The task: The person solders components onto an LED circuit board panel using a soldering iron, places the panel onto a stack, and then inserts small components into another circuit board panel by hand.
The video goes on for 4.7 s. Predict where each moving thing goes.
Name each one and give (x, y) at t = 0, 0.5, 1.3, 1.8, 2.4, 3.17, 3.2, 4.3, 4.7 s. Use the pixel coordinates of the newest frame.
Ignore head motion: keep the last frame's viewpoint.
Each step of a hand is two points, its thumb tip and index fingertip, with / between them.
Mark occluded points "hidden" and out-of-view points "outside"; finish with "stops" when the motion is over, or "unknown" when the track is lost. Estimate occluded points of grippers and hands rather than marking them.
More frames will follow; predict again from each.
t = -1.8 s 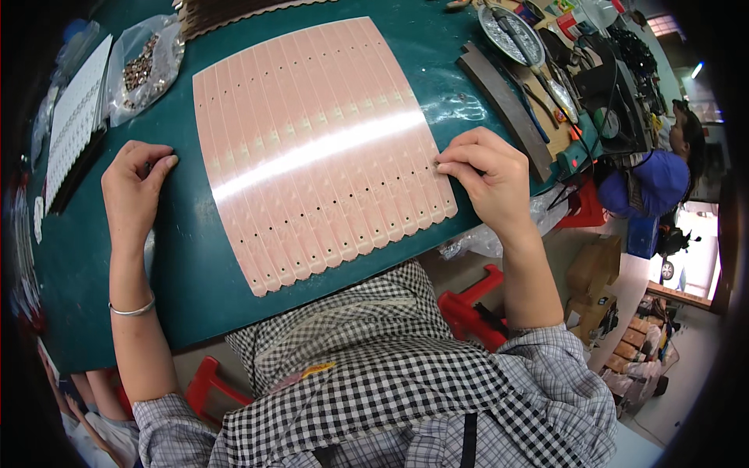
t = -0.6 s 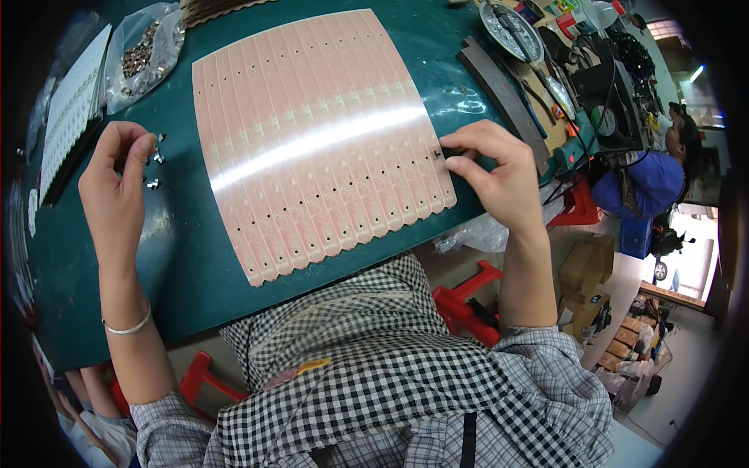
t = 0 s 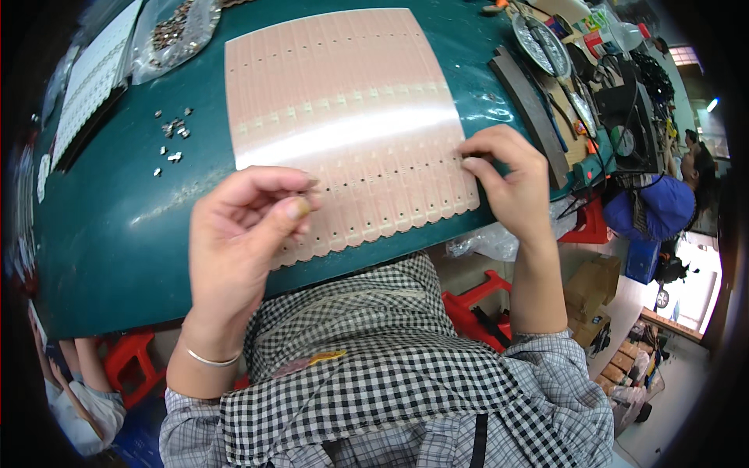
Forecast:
small metal component: (314, 199) (361, 216) (447, 162) (454, 156) (445, 159) hidden hidden hidden hidden
small metal component: hidden hidden hidden hidden (193, 122) (437, 172) (446, 165) (439, 159) (431, 161)
small metal component: hidden hidden hidden hidden hidden hidden hidden (160, 129) (226, 171)
left hand: (297, 201)/(302, 179) (344, 221)/(349, 201) (288, 170)/(291, 135) (190, 123)/(186, 120) (184, 129)/(188, 116) (228, 123)/(223, 104) (208, 115)/(201, 97) (151, 131)/(158, 131) (209, 165)/(215, 151)
right hand: (473, 160)/(472, 148) (371, 236)/(376, 218) (451, 166)/(454, 159) (462, 160)/(465, 155) (458, 161)/(463, 155) (446, 175)/(450, 166) (454, 170)/(458, 162) (450, 162)/(454, 153) (446, 162)/(451, 154)

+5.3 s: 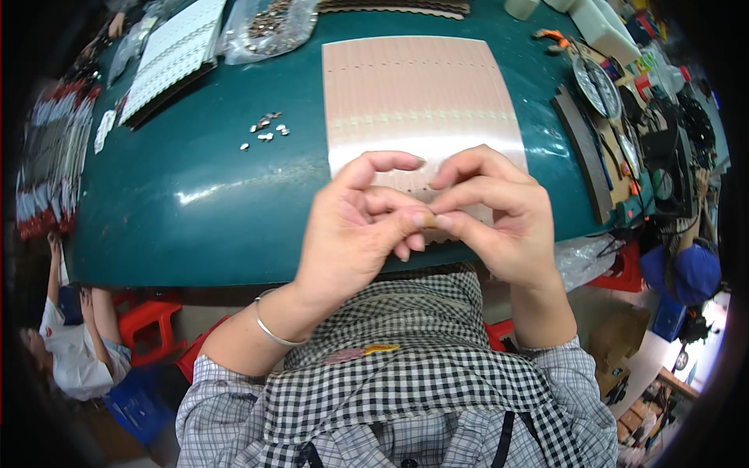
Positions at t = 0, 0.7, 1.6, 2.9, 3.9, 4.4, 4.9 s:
small metal component: (434, 219) (489, 178) (485, 181) hidden hidden hidden hidden
small metal component: hidden hidden (295, 118) (476, 181) (470, 183) hidden hidden
small metal component: hidden hidden hidden hidden (346, 193) (408, 210) (438, 206)
left hand: (421, 208)/(413, 163) (268, 115)/(264, 108) (286, 120)/(292, 117) (287, 158)/(283, 148) (343, 190)/(342, 183) (398, 212)/(403, 199) (401, 214)/(407, 189)
right hand: (440, 218)/(436, 206) (496, 181)/(500, 174) (494, 181)/(499, 172) (485, 180)/(488, 174) (485, 179)/(487, 172) (419, 222)/(422, 209) (443, 204)/(450, 198)

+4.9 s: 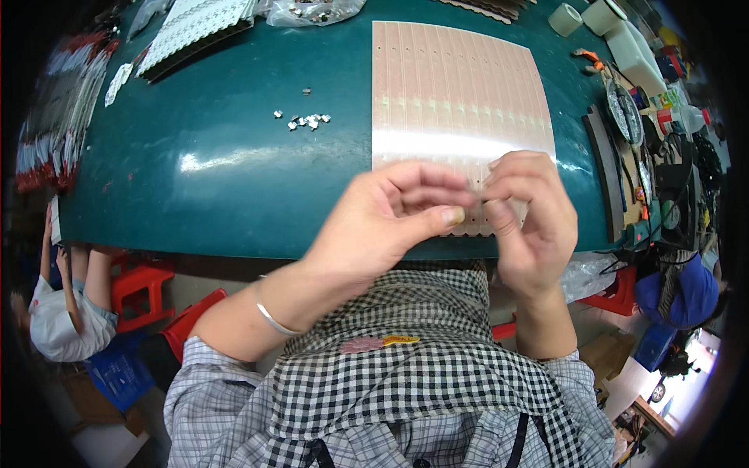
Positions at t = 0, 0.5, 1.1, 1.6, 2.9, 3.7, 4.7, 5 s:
small metal component: (482, 199) (506, 179) (495, 181) hidden hidden hidden hidden hidden
small metal component: hidden hidden (315, 96) (404, 183) (487, 179) hidden hidden hidden
small metal component: hidden hidden hidden hidden hidden (361, 146) (476, 177) (474, 176)
left hand: (446, 202)/(452, 178) (316, 121)/(314, 108) (303, 97)/(303, 94) (394, 174)/(403, 169) (311, 124)/(309, 109) (355, 141)/(361, 134) (303, 137)/(298, 125) (302, 132)/(298, 122)
right hand: (486, 198)/(496, 193) (512, 183)/(518, 180) (504, 181)/(510, 180) (504, 181)/(506, 171) (492, 180)/(497, 176) (494, 175)/(501, 169) (481, 179)/(484, 174) (479, 177)/(483, 172)

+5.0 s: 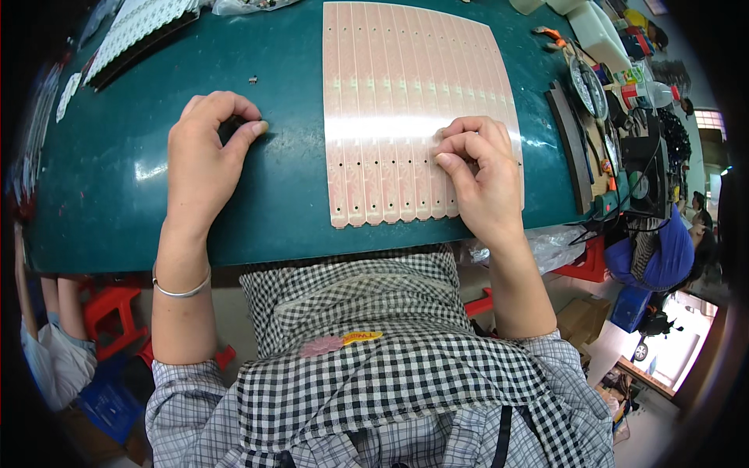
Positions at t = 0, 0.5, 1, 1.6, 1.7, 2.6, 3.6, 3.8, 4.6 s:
small metal component: (437, 158) (435, 160) (438, 159) (432, 160) (427, 160) hidden hidden hidden (459, 160)
small metal component: hidden (267, 115) (268, 116) (269, 116) (269, 115) (394, 213) (420, 158) (424, 159) hidden
small metal component: hidden hidden hidden hidden hidden hidden hidden (263, 124) (333, 165)
left hand: (251, 126)/(246, 115) (259, 120)/(255, 113) (260, 121)/(258, 113) (259, 121)/(258, 114) (259, 120)/(259, 112) (393, 214)/(379, 182) (259, 134)/(254, 123) (254, 127)/(251, 116) (325, 171)/(328, 152)
right hand: (442, 158)/(446, 153) (445, 159)/(450, 154) (447, 160)/(453, 153) (443, 160)/(450, 154) (439, 160)/(446, 154) (399, 217)/(404, 206) (434, 160)/(437, 154) (436, 161)/(439, 155) (429, 161)/(432, 149)

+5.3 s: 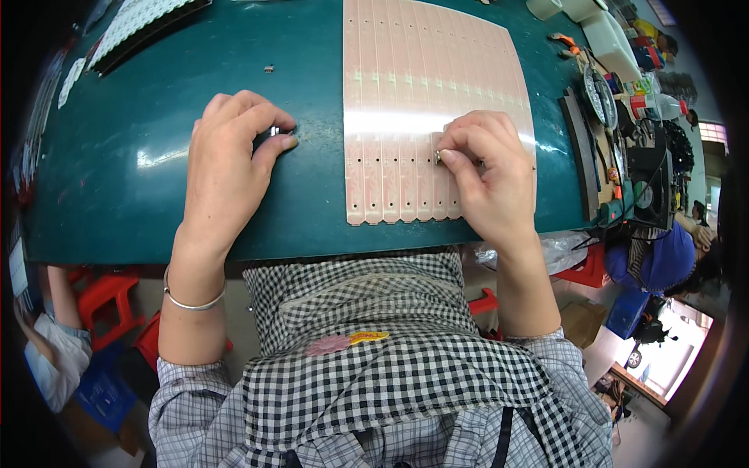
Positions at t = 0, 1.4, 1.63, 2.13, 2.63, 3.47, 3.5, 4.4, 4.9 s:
small metal component: (291, 133) (415, 173) (420, 157) (411, 159) (404, 158) hidden hidden hidden hidden
small metal component: hidden hidden hidden (299, 141) (306, 141) (396, 185) (404, 171) (387, 159) hidden
small metal component: hidden hidden hidden hidden hidden (281, 139) (281, 140) (294, 142) (361, 201)
left hand: (278, 136)/(280, 120) (316, 161)/(317, 125) (273, 139)/(270, 121) (287, 147)/(280, 138) (295, 147)/(296, 135) (364, 199)/(363, 155) (339, 180)/(340, 142) (280, 150)/(282, 137) (358, 199)/(342, 134)
right hand: (451, 156)/(453, 150) (427, 173)/(430, 165) (433, 157)/(437, 151) (427, 158)/(428, 153) (419, 157)/(421, 155) (409, 188)/(412, 180) (413, 179)/(416, 172) (405, 157)/(406, 154) (372, 199)/(361, 188)

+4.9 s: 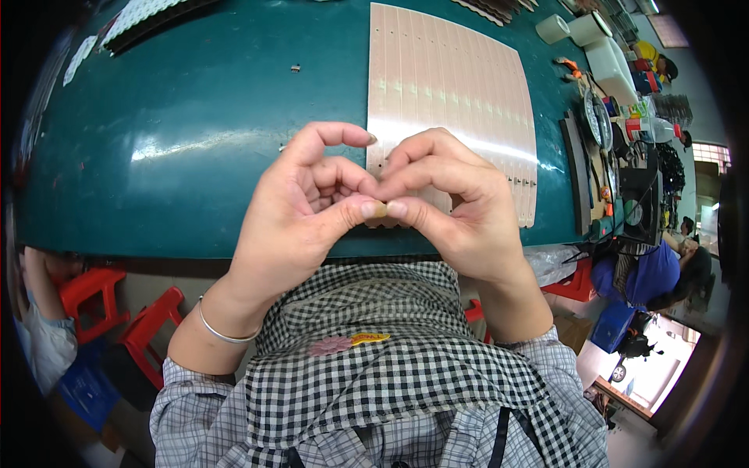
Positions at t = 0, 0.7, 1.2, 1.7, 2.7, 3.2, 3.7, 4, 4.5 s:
pink LED circuit board panel: (452, 112) (452, 112) (452, 112) (452, 112) (452, 112) (452, 112) (450, 122) (477, 138) (504, 138)
small metal component: (534, 184) (534, 184) (534, 184) (534, 184) (534, 184) (544, 186) (556, 189) (563, 191) hidden
small metal component: (527, 184) (527, 184) (527, 184) (527, 184) (527, 184) (539, 186) (553, 188) (561, 190) (612, 195)
small metal component: (518, 183) (518, 183) (518, 183) (518, 183) (518, 183) (532, 185) (545, 187) (554, 189) (606, 192)
small metal component: hidden hidden hidden hidden hidden hidden hidden (527, 176) (571, 169)
small metal component: hidden hidden hidden hidden hidden hidden hidden (516, 173) (564, 166)
small metal component: hidden hidden hidden hidden hidden hidden hidden (504, 170) (556, 163)
small metal component: hidden hidden hidden hidden hidden hidden hidden (492, 167) (548, 163)
small metal component: hidden hidden hidden hidden hidden (460, 173) (474, 169) (484, 167) (539, 159)
small metal component: (459, 173) (459, 173) (459, 173) (459, 173) (459, 173) (459, 173) (454, 163) (449, 155) (498, 140)
small metal component: hidden hidden hidden hidden hidden (433, 170) (443, 163) (450, 158) (526, 156)
small metal component: hidden hidden hidden hidden hidden (419, 169) (423, 160) (426, 153) (493, 145)
small metal component: hidden hidden hidden hidden hidden (403, 167) (407, 158) (411, 151) (497, 151)
small metal component: (385, 205) (396, 161) (388, 166) hidden hidden (384, 166) (396, 160) (406, 154) (501, 159)
small metal component: (282, 147) (287, 143) (289, 141) (348, 174) (376, 162) (369, 164) (376, 157) (382, 150) (457, 149)
left hand: (381, 202)/(369, 139) (290, 154)/(280, 140) (279, 144)/(274, 134) (337, 157)/(343, 167) (317, 171)/(320, 155) (309, 178)/(315, 161) (323, 207)/(340, 193) (319, 187)/(341, 175) (270, 151)/(266, 106)
right hand: (394, 204)/(385, 192) (409, 163)/(411, 160) (405, 166)/(406, 164) (396, 187)/(400, 165) (392, 162)/(393, 159) (466, 153)/(467, 133) (524, 214)/(521, 201) (544, 223)/(555, 213) (586, 207)/(611, 194)

